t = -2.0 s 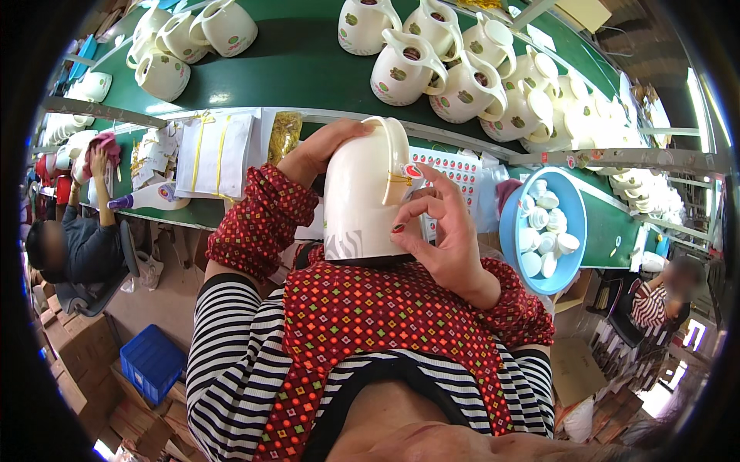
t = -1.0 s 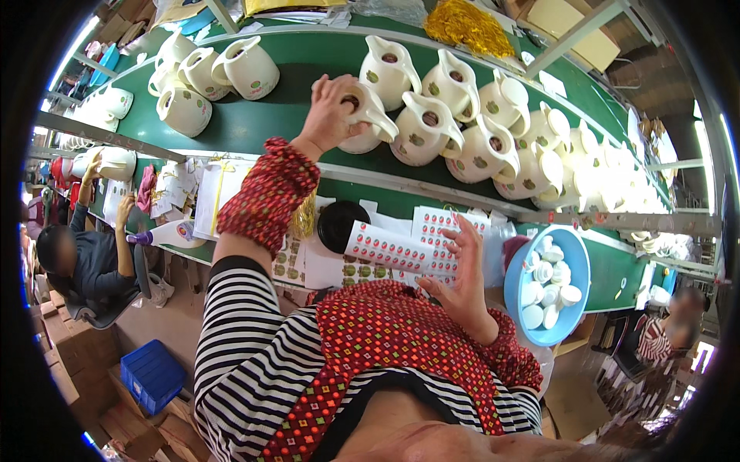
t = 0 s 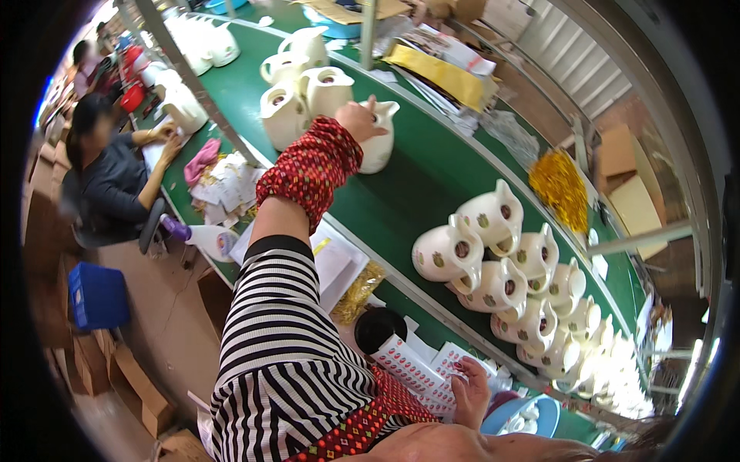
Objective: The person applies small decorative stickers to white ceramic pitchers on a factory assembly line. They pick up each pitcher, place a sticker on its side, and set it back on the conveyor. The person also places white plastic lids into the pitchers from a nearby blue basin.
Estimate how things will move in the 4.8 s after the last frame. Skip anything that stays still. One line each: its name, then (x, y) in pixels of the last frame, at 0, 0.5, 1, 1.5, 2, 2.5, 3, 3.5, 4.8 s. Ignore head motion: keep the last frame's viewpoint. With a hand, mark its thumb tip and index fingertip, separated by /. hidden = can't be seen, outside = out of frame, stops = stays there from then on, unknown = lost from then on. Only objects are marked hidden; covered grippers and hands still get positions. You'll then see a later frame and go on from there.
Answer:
white pitcher with tag: (372, 136) (368, 149) (387, 236) (407, 379) (407, 378) (404, 379) (404, 385) (391, 245) (469, 188)
small red oval sticker: hidden hidden hidden hidden (426, 429) (420, 425) (400, 420) hidden hidden
left hand: (382, 133)/(370, 101) (358, 154)/(373, 136) (382, 186)/(378, 188) (427, 328)/(420, 333) (438, 333)/(426, 337) (436, 337)/(424, 339) (420, 342)/(413, 348) (394, 230)/(399, 216) (508, 415)/(519, 413)
right hand: (450, 380)/(459, 365) (448, 382)/(457, 371) (459, 415)/(466, 412) (431, 448)/(432, 444) (420, 436)/(425, 427) (412, 433)/(425, 420) (389, 424)/(438, 376) (428, 390)/(440, 374) (475, 428)/(477, 425)

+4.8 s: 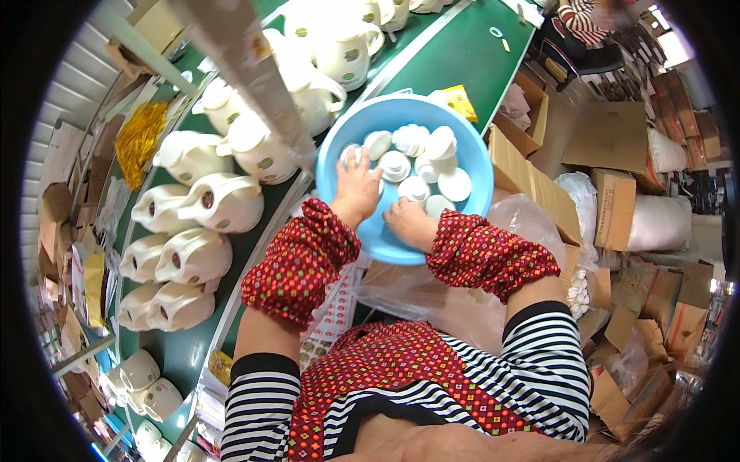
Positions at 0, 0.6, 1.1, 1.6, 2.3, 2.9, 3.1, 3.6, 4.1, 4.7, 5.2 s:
white plastic lid: (454, 184) (462, 162) (450, 179) (224, 170) (219, 174) (213, 178) (218, 176) (216, 176) (219, 172) (221, 167) hidden
white plastic lid: (370, 185) (372, 201) (368, 208) (212, 300) (161, 257) stops
white plastic lid: hidden hidden hidden hidden (153, 184) (143, 203) stops
white plastic lid: hidden hidden hidden hidden hidden (126, 249) (126, 253) (132, 240) (125, 255) (120, 263) (120, 263)
left hand: (370, 191)/(373, 172) (369, 221)/(367, 186) (392, 239)/(368, 184) (243, 305)/(203, 280) (158, 254)/(150, 239) (140, 233)/(124, 234) (140, 238)/(123, 238) (148, 242)/(133, 228) (145, 249)/(118, 238) (188, 283)/(154, 263) (208, 252)/(170, 233)
right hand: (395, 224)/(395, 219) (433, 134)/(457, 144) (408, 155)/(408, 164) (214, 169)/(243, 149) (140, 167)/(160, 152) (211, 181)/(192, 156) (238, 190)/(207, 159) (242, 165)/(213, 173) (243, 176)/(216, 147) (241, 175)/(222, 140) (186, 241)/(180, 201)

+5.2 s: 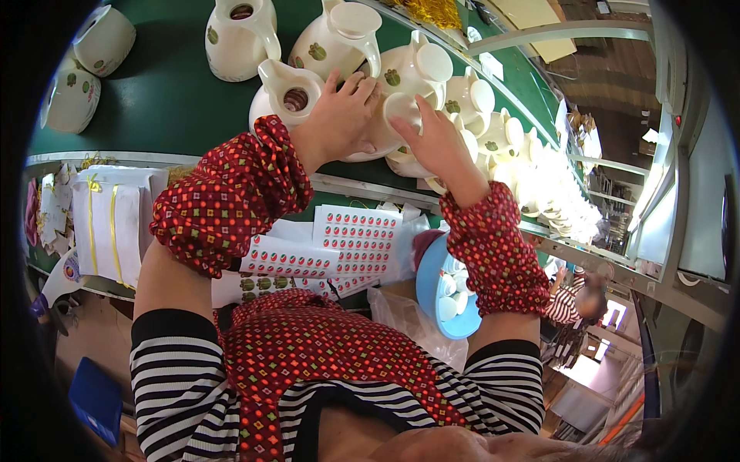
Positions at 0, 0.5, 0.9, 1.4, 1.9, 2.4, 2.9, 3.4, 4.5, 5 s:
left hand: (365, 142)/(379, 87) (356, 138)/(379, 85) (360, 135)/(377, 86) (363, 134)/(375, 88) (366, 141)/(380, 90) (370, 143)/(382, 91) (371, 143)/(384, 92) (374, 144)/(388, 92) (379, 135)/(396, 96) (379, 142)/(396, 99)
right hand: (391, 125)/(418, 98) (403, 143)/(393, 100) (398, 141)/(407, 93) (394, 148)/(393, 102) (419, 81)/(444, 54) (426, 72)/(446, 59) (428, 84)/(438, 50) (405, 48)/(445, 36) (354, 35)/(383, 15) (384, 46)/(353, 37)

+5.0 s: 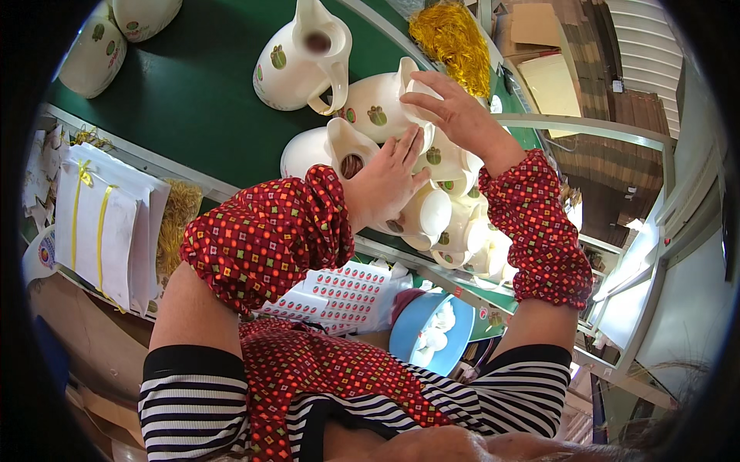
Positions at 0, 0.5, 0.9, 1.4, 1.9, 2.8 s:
right hand: (427, 114)/(402, 97) (412, 111)/(421, 71) (415, 116)/(431, 72) (408, 108)/(433, 83) (401, 86)/(445, 94) (420, 225)/(442, 187)

